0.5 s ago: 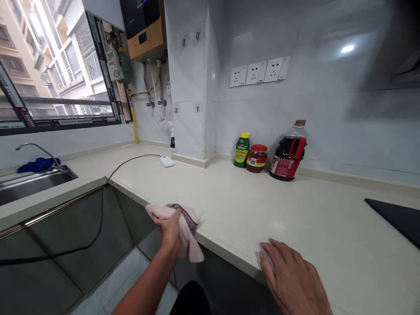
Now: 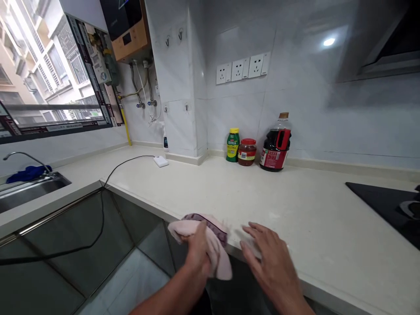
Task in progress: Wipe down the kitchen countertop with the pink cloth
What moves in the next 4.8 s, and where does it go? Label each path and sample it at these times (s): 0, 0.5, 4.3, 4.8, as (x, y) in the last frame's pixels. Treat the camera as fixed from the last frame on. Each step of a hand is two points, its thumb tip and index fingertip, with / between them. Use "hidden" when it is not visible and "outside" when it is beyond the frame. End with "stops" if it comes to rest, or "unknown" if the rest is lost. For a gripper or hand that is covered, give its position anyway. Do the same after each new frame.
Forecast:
right hand: (244, 245)/(240, 232) (205, 250)/(205, 231) unknown

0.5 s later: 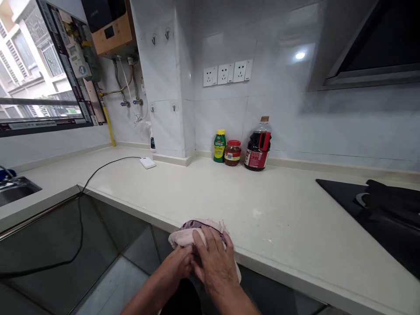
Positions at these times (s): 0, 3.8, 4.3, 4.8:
pink cloth with purple band: (202, 236) hidden hidden (282, 307)
left hand: (194, 246)/(202, 245) (298, 278)/(305, 250) (303, 274)/(310, 251) (305, 282)/(305, 255)

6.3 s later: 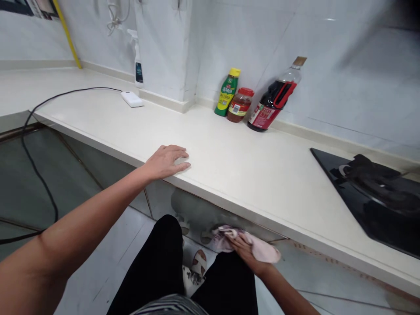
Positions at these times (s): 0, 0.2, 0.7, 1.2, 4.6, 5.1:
pink cloth with purple band: (244, 243) (276, 248) (212, 217) (272, 246) (252, 245) (265, 308)
left hand: (190, 165)/(189, 158) (191, 164)/(189, 157) (192, 163)/(189, 156) (190, 162)/(187, 153) (257, 197)/(253, 182) (256, 198)/(252, 184)
right hand: (240, 240)/(235, 230) (273, 252)/(252, 240) (204, 221)/(191, 211) (278, 245)/(274, 232) (271, 235)/(261, 234) (289, 296)/(285, 295)

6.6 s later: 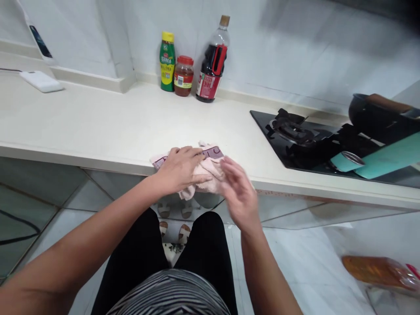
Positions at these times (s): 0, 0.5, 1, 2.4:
pink cloth with purple band: (199, 169) (208, 172) (208, 172) (181, 177)
left hand: (212, 178)/(211, 159) (214, 182)/(216, 158) (212, 180)/(215, 159) (185, 188)/(186, 178)
right hand: (221, 186)/(219, 165) (240, 248)/(241, 238) (233, 228)/(233, 223) (245, 162)/(238, 161)

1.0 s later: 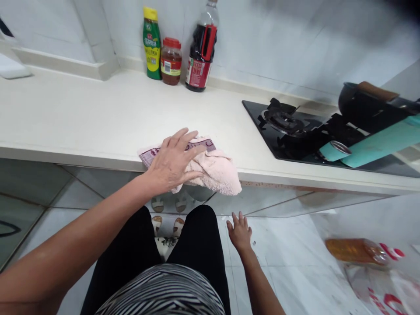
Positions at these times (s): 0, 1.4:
pink cloth with purple band: (197, 164) (168, 170)
left hand: (201, 173)/(204, 151) (173, 182)/(174, 171)
right hand: (225, 220)/(225, 215) (235, 154)/(230, 153)

